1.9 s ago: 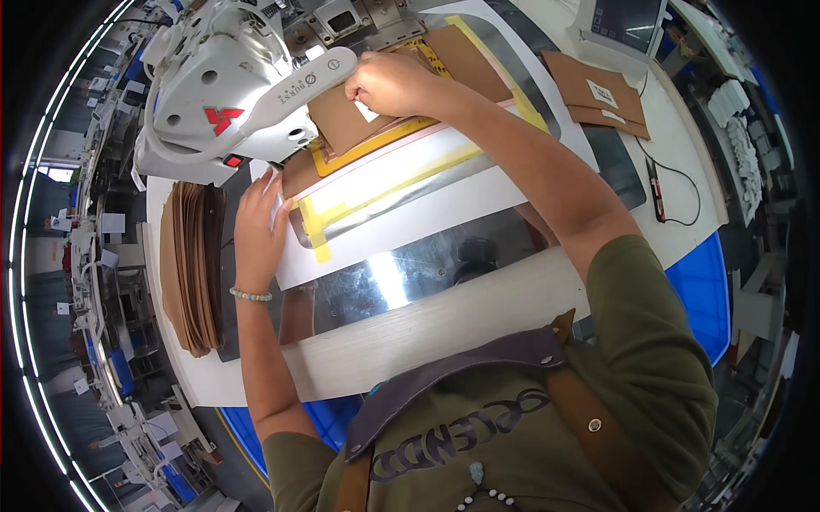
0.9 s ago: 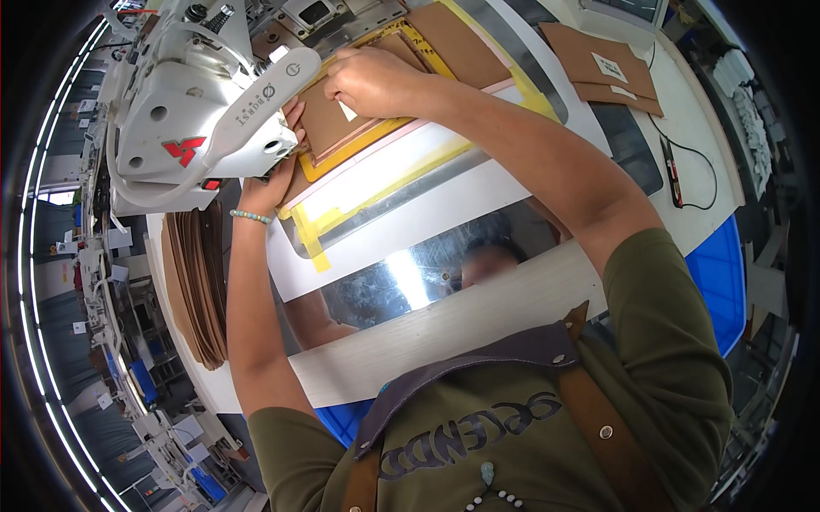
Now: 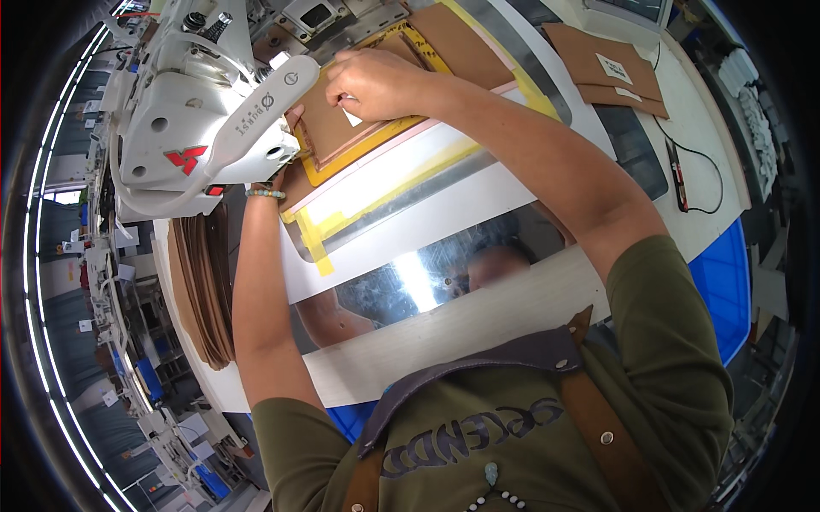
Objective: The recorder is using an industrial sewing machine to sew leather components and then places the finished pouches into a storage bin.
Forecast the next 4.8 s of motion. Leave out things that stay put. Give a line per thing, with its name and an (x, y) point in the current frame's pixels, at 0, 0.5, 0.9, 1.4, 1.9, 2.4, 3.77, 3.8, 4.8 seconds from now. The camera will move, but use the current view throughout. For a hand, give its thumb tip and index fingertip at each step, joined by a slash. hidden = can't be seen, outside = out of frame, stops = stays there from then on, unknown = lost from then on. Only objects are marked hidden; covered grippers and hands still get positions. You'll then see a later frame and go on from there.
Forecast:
brown leather pocket panel with white label: (352, 99) (357, 98) (347, 101) (434, 204) (434, 204) (436, 201) (444, 208) stops
left hand: (300, 110)/(292, 106) (311, 125)/(309, 118) (276, 169)/(269, 156) (369, 303)/(366, 287) (413, 284)/(405, 268) (410, 298)/(398, 253) (424, 312)/(409, 258) (424, 312)/(409, 257) (420, 306)/(406, 257)
right hand: (343, 103)/(340, 104) (330, 97)/(317, 94) (347, 94)/(334, 98) (446, 253)/(437, 249) (447, 256)/(430, 249) (422, 271)/(414, 269) (424, 276)/(419, 271) (426, 275)/(421, 270) (443, 272)/(440, 263)

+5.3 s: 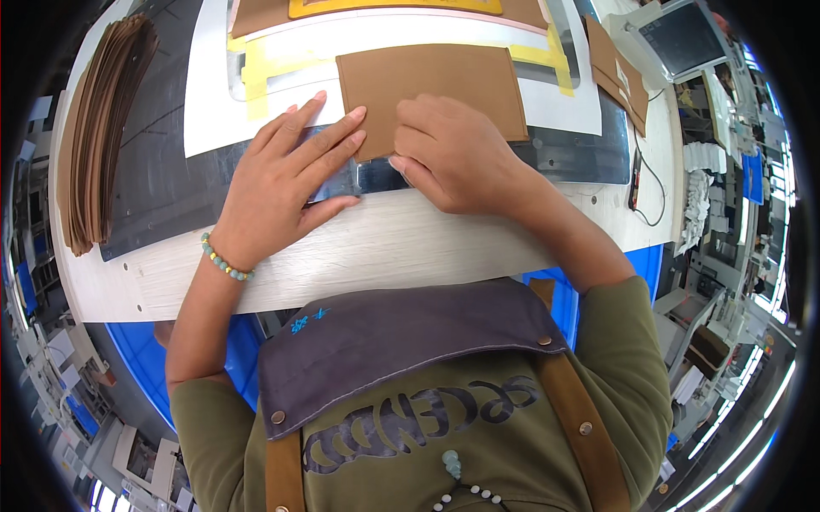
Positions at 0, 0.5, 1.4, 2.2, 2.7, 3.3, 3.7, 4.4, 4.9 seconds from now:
brown leather pocket panel with white label: (433, 99) (433, 98) (434, 99) (435, 97) (435, 97) (434, 99) (427, 106) (421, 110) (418, 112)
left hand: (346, 203)/(361, 133) (344, 203)/(360, 132) (348, 185)/(358, 149) (356, 164)/(345, 157) (355, 154)/(344, 151) (355, 160)/(343, 155) (343, 203)/(366, 148) (334, 224)/(376, 185) (322, 203)/(338, 184)
right hand: (398, 163)/(405, 151) (398, 164)/(405, 154) (403, 159)/(409, 148) (396, 155)/(408, 146) (394, 152)/(405, 144) (402, 158)/(410, 150) (402, 171)/(406, 158) (426, 173)/(397, 178) (432, 169)/(396, 174)

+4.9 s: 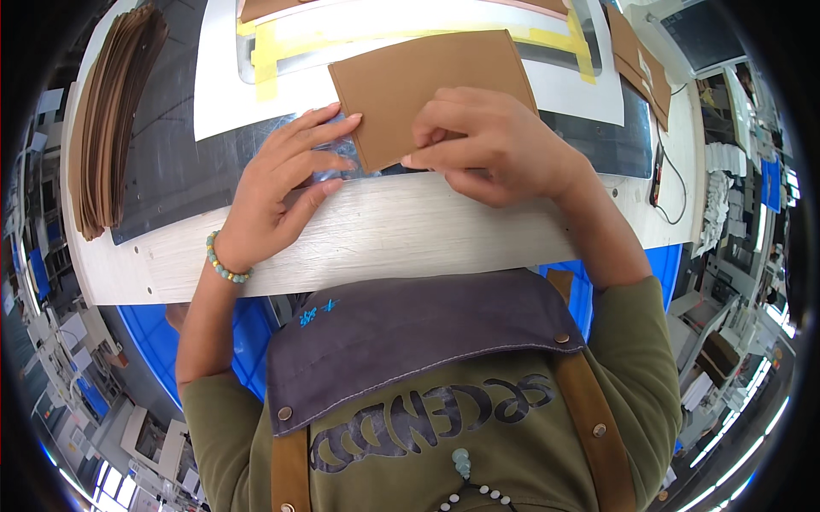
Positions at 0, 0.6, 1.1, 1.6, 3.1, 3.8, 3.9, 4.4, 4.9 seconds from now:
brown leather pocket panel with white label: (433, 93) (417, 113) (350, 156) (345, 161) (319, 171) stops
left hand: (333, 186)/(350, 166) (335, 179)/(335, 117) (300, 137)/(276, 73) (311, 99)/(307, 52) (332, 107)/(331, 100) (321, 127)/(340, 101) (320, 129)/(341, 99) (321, 129)/(349, 92) (308, 141)/(329, 94)
right hand: (448, 153)/(409, 156) (467, 149)/(437, 116) (365, 105)/(333, 77) (355, 67)/(339, 62) (381, 86)/(369, 89) (389, 102)/(374, 95) (391, 103)/(386, 97) (388, 106)/(389, 100) (405, 118)/(379, 94)

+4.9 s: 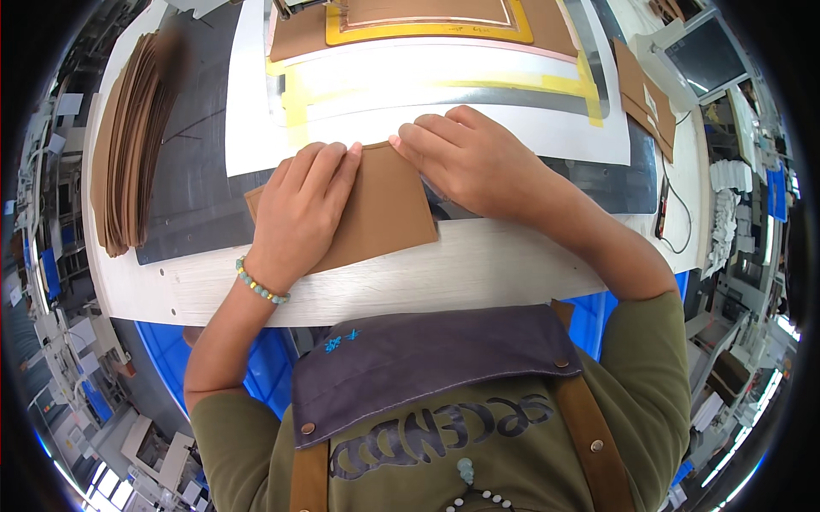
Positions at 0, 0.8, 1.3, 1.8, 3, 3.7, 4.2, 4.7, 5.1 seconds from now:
brown leather pocket panel with white label: (346, 214) (346, 209) (344, 210) (345, 211) (346, 213) (345, 209) (338, 209) (326, 215) (318, 107)
left hand: (337, 184)/(359, 140) (350, 192)/(392, 149) (352, 193)/(389, 150) (339, 205)/(361, 162) (345, 227)/(341, 166) (363, 244)/(349, 162) (364, 248)/(373, 204) (363, 239)/(386, 202) (234, 128)/(250, 79)
right hand: (428, 164)/(404, 142) (440, 153)/(420, 126) (436, 160)/(408, 138) (434, 161)/(416, 137) (438, 189)/(417, 137) (440, 166)/(417, 138) (465, 132)/(445, 115) (466, 133)/(442, 116) (438, 134)/(401, 89)

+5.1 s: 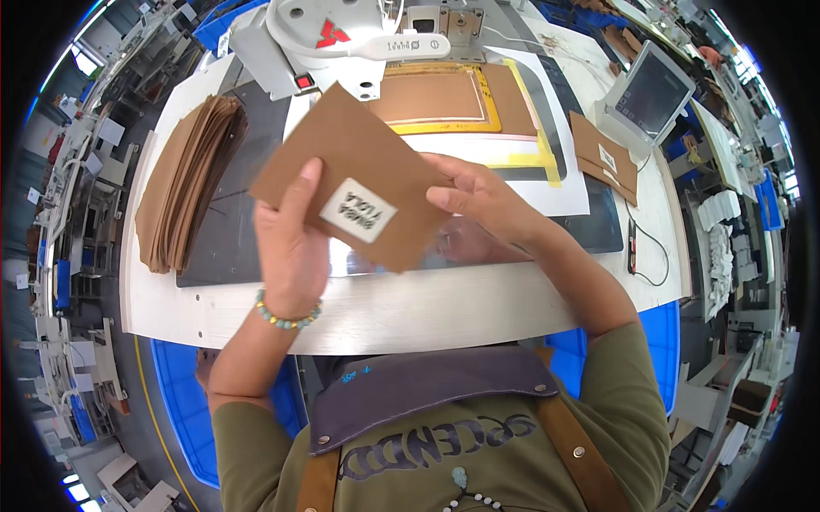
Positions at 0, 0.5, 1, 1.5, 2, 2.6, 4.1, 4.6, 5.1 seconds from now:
brown leather pocket panel with white label: (352, 177) (430, 215) (441, 196) (443, 199) (444, 202) (446, 206) (440, 191) (446, 155) (413, 106)
left hand: (305, 178)/(314, 152) (373, 186)/(374, 160) (385, 159)/(388, 156) (384, 166)/(387, 162) (379, 182)/(381, 177) (383, 180)/(386, 174) (372, 155)/(366, 159) (362, 131)/(359, 117) (300, 128)/(305, 115)
right hand: (426, 198)/(404, 171) (454, 197)/(439, 183) (424, 165)/(416, 154) (411, 166)/(402, 162) (403, 178)/(402, 172) (404, 176)/(402, 170) (419, 153)/(429, 157) (416, 119)/(433, 123) (397, 86)/(404, 78)

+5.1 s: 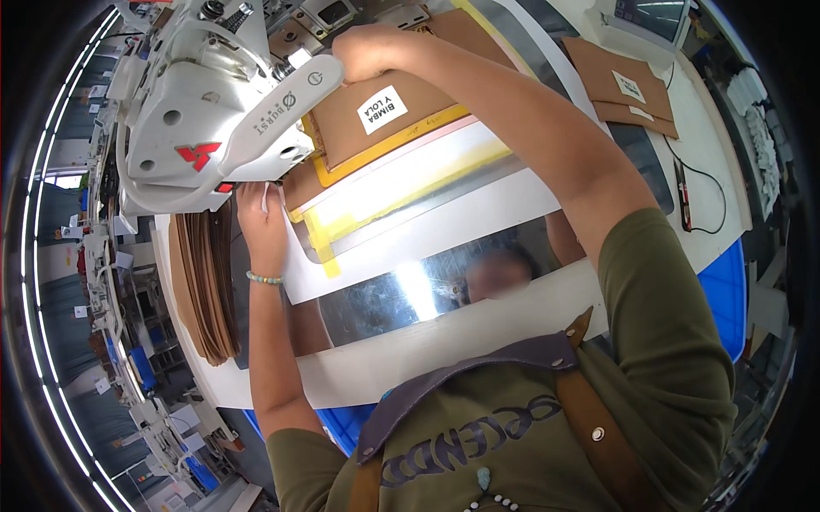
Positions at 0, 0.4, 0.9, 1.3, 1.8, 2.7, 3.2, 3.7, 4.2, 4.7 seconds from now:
left hand: (271, 187)/(268, 171) (305, 152)/(313, 130) (312, 139)/(315, 119) (302, 128)/(300, 107) (279, 114)/(284, 94) (304, 110)/(298, 112) (303, 135)/(313, 118) (301, 144)/(312, 124) (297, 150)/(305, 133) (304, 141)/(309, 127)
right hand: (347, 87)/(351, 72) (353, 76)/(347, 71) (349, 75)/(352, 74) (335, 83)/(335, 88) (333, 82)/(332, 87) (345, 84)/(341, 83) (349, 85)/(343, 84) (346, 83)/(343, 82) (343, 81)/(342, 81) (360, 74)/(350, 75)

